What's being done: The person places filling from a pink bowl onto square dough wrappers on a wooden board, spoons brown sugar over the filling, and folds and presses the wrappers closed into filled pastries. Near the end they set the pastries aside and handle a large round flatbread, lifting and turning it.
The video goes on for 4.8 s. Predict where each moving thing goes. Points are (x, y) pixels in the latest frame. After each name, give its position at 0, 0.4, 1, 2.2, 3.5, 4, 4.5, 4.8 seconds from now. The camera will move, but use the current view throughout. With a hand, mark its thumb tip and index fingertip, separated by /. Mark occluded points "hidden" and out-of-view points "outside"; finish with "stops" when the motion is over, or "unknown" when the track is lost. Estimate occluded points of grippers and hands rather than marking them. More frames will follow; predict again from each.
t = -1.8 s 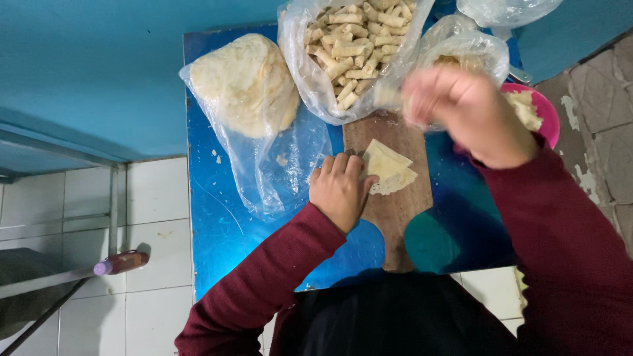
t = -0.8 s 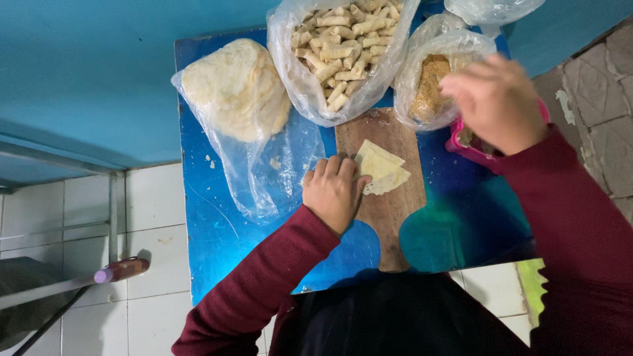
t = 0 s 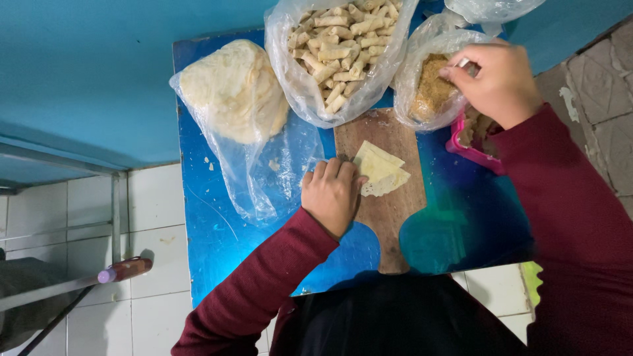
small white plastic spoon: (459, 65) (462, 74) (472, 70) (461, 94) (431, 98) stops
left hand: (365, 178)/(353, 173) (363, 178)/(352, 174) (357, 176)/(351, 174) (363, 182)/(354, 179) (376, 183)/(369, 174) (365, 189)/(375, 172) (372, 176)/(364, 169) (368, 180)/(370, 165)
right hand: (442, 71)/(450, 69) (469, 59)/(472, 68) (492, 50)/(485, 65) (455, 105)/(456, 90) (386, 178)/(390, 163) (394, 183)/(391, 177) (384, 172)/(388, 167) (381, 170)/(389, 167)

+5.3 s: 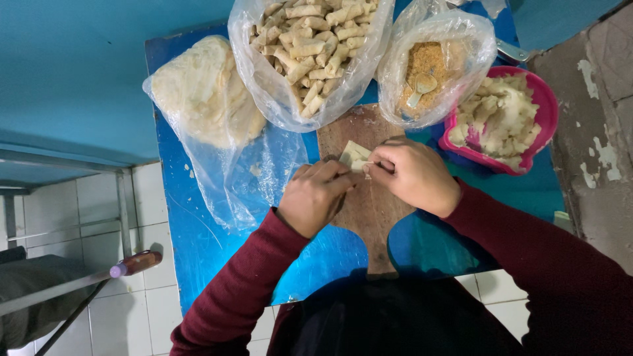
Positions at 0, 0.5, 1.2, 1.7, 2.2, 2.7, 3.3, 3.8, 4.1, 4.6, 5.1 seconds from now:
small dough wrapper piece: (356, 159) (357, 162) (360, 161) (359, 158) (355, 156) (356, 156) (355, 153) (353, 150) (352, 150) (351, 142) (362, 156)
left hand: (342, 195)/(359, 180) (357, 186)/(348, 174) (360, 182)/(355, 170) (360, 176)/(353, 171) (349, 176)/(354, 169) (353, 175)/(351, 163) (349, 173)/(348, 160) (351, 166)/(345, 162) (350, 166)/(338, 156) (349, 168)/(332, 155) (361, 167)/(362, 150)
right hand: (369, 170)/(376, 167) (369, 169)/(377, 166) (382, 174)/(370, 165) (376, 171)/(370, 166) (376, 166)/(371, 160) (377, 163)/(368, 158) (374, 161)/(366, 156) (367, 161)/(361, 154) (368, 162)/(354, 152) (372, 144)/(347, 125) (377, 145)/(373, 133)

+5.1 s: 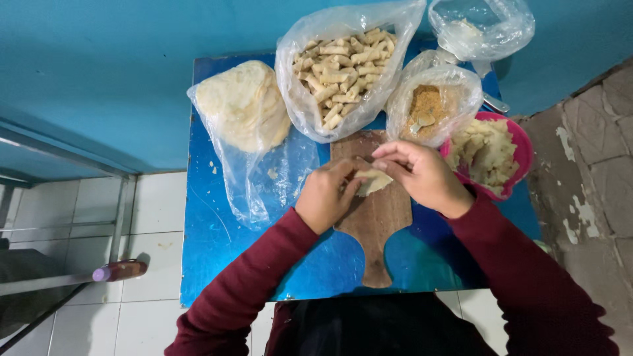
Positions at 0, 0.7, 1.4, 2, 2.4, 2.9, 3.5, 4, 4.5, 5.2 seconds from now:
small white plastic spoon: (419, 124) (436, 115) (443, 115) (451, 115) (416, 143) (390, 162) (393, 161) (451, 114) stops
small dough wrapper piece: (374, 184) (374, 184) (374, 184) (374, 184) (374, 184) (364, 171) (366, 171) (361, 175) (359, 179) (356, 178)
left hand: (364, 179)/(367, 165) (345, 135)/(344, 127) (351, 185)/(343, 178) (352, 182)/(344, 175) (345, 186)/(341, 172) (346, 186)/(342, 173) (355, 184)/(351, 173) (349, 190)/(346, 173) (352, 188)/(348, 169) (350, 197)/(356, 179)
right hand: (380, 164)/(377, 154) (426, 117)/(429, 118) (453, 110)/(451, 111) (464, 104)/(459, 108) (437, 132)/(432, 134) (398, 162)/(395, 157) (402, 152)/(399, 153) (456, 111)/(463, 100) (378, 192)/(380, 184) (369, 192)/(373, 178)

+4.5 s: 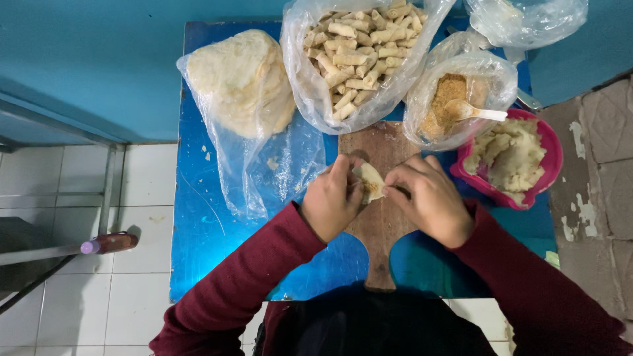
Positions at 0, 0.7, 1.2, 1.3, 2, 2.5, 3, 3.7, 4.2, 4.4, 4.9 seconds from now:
small dough wrapper piece: (371, 183) (368, 183) (365, 179) (365, 178) (364, 177) (363, 174) (367, 174) (366, 168) (364, 165) (360, 161) (366, 156)
left hand: (358, 185)/(355, 164) (356, 194)/(364, 176) (365, 211)/(360, 186) (365, 212)/(360, 186) (358, 183)/(355, 176) (359, 182)/(356, 179) (355, 180)/(358, 176) (358, 179)/(358, 168) (355, 174)/(352, 169) (354, 173)/(352, 166) (352, 172)/(359, 145)
right hand: (386, 190)/(389, 183) (376, 190)/(382, 176) (382, 201)/(373, 189) (380, 193)/(375, 186) (376, 185)/(380, 178) (376, 181)/(373, 178) (378, 176)/(377, 172) (377, 172)/(374, 168) (379, 170)/(372, 160) (379, 175)/(366, 162) (382, 163)/(366, 140)

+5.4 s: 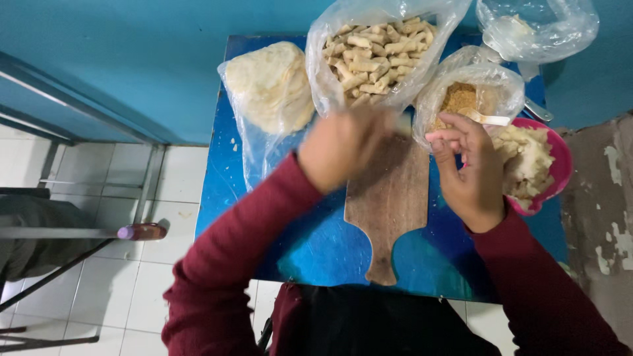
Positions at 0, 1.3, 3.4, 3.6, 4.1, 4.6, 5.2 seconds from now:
clear plastic bag of round wrappers: (267, 107) (267, 107) (279, 113) (280, 109) (282, 122) (282, 116) (288, 120)
stack of round flatbread wrappers: (269, 87) (269, 87) (269, 87) (269, 87) (269, 87) (263, 112) (263, 116)
left hand: (385, 127)/(388, 110) (275, 248)/(255, 232) (241, 130)/(249, 132) (242, 119)/(249, 123) (216, 79)/(226, 81) (240, 79)/(241, 88) (229, 69)/(217, 92)
right hand: (433, 141)/(443, 116) (410, 243)/(416, 231) unknown

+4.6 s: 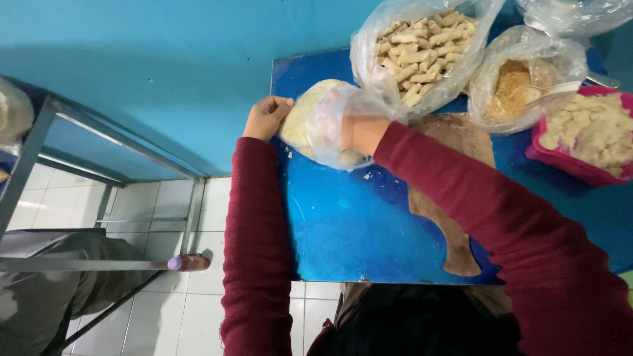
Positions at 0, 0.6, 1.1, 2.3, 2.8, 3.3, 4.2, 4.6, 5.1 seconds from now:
clear plastic bag of round wrappers: (334, 123) (339, 126) (348, 137) (360, 137) (352, 137) (358, 138) (365, 142) (353, 140) (340, 130)
stack of round flatbread wrappers: (318, 119) (320, 120) (329, 129) (343, 141) (340, 140) (345, 141) (356, 143) (489, 151) (592, 171)
left hand: (304, 82)/(303, 94) (290, 78)/(277, 103) (295, 80)/(285, 104) (314, 114)/(297, 106) (310, 87)/(308, 97) (310, 81)/(309, 93) (310, 85)/(311, 98) (296, 87)/(291, 85) (341, 160)/(365, 144)
right hand: (316, 132)/(315, 117) (324, 135)/(320, 115) (339, 147)/(333, 123) (387, 129)/(379, 115) (361, 140)/(359, 136) (366, 137)/(360, 134) (381, 142)/(369, 131) (519, 156)/(509, 140) outside/(628, 143)

